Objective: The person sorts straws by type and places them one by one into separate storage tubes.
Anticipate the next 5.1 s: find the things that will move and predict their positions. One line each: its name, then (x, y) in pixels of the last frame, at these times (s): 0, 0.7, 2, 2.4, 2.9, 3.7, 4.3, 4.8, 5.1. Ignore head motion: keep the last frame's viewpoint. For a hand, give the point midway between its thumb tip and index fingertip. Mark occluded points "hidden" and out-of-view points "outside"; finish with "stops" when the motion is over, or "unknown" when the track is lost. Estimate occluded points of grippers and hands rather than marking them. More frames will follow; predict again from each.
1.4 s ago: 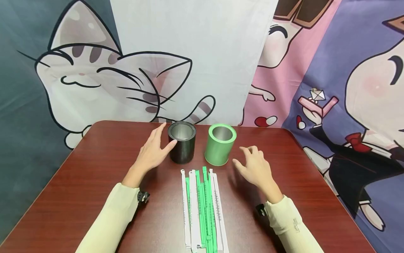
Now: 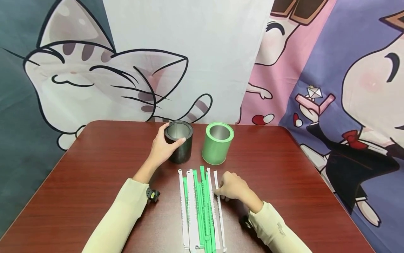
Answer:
white wrapped straw: (220, 209) (227, 204) (226, 120) (211, 111) (198, 116) (191, 129) stops
right hand: (218, 196) (221, 192) (234, 113) (217, 104) (204, 110) (201, 133) (206, 158) (207, 167) (208, 171)

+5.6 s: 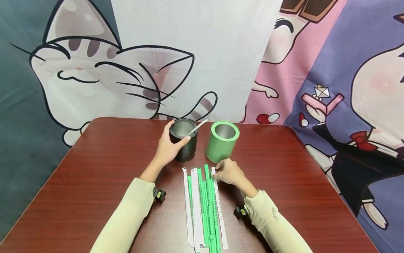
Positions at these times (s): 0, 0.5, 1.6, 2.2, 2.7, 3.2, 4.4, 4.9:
white wrapped straw: (219, 207) (221, 207) (230, 186) (227, 160) (234, 130) (222, 122) (198, 127) (198, 127)
right hand: (214, 175) (216, 179) (226, 159) (240, 138) (257, 122) (245, 116) (217, 129) (214, 149)

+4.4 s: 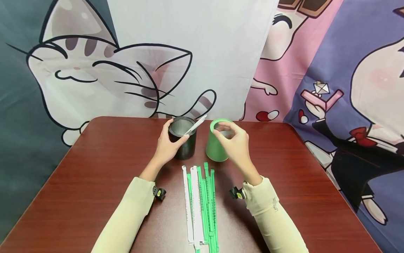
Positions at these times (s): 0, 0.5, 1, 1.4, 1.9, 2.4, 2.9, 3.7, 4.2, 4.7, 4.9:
green wrapped straw: (215, 209) (215, 209) (215, 209) (215, 210) (216, 210) (229, 206) (224, 196) (221, 152) (228, 116) (210, 114) (202, 116)
right hand: (215, 127) (212, 147) (212, 171) (213, 184) (214, 183) (219, 182) (218, 167) (232, 132) (250, 105) (226, 106) (215, 107)

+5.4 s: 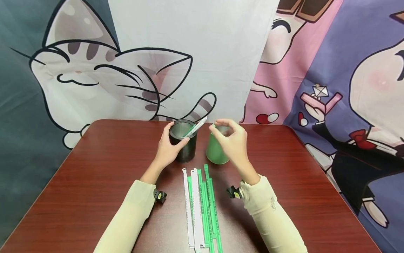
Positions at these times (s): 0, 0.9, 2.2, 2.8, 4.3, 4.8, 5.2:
green wrapped straw: (211, 202) (211, 202) (220, 199) (223, 188) (229, 119) (218, 116) (194, 130)
green wrapped straw: (215, 215) (215, 215) (228, 219) (235, 214) stops
right hand: (212, 124) (209, 165) (214, 181) (215, 168) (239, 112) (228, 109) (204, 120)

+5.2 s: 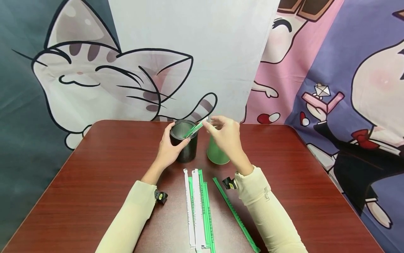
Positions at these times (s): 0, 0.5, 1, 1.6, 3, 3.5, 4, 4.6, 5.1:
green wrapped straw: (235, 214) (235, 214) (235, 214) (235, 214) (237, 213) (235, 212) (231, 196) (226, 138) (225, 113)
right hand: (205, 120) (207, 129) (212, 147) (215, 170) (222, 187) (221, 185) (223, 169) (242, 125) (243, 105)

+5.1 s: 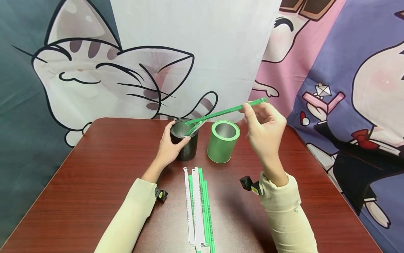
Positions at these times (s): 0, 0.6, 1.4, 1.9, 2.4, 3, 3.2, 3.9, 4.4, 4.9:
green wrapped straw: (226, 112) (195, 127) (195, 127) (195, 127) (195, 127) (195, 127) (195, 127) (195, 127) (195, 127) hidden
white wrapped straw: (189, 205) (189, 205) (189, 205) (189, 205) (189, 205) (189, 205) (184, 206) (179, 198) (189, 177) (198, 129)
green wrapped straw: hidden hidden (194, 211) (194, 211) (194, 211) (194, 211) (194, 211) (179, 214) stops
white wrapped straw: hidden hidden (197, 208) (197, 208) (197, 208) (197, 208) (197, 208) (185, 209) stops
left hand: (181, 129) (180, 129) (181, 129) (181, 128) (177, 154) (189, 182) (186, 182) (189, 176) (194, 159) (191, 121)
right hand: (244, 104) (213, 109) (229, 123) (229, 128) stops

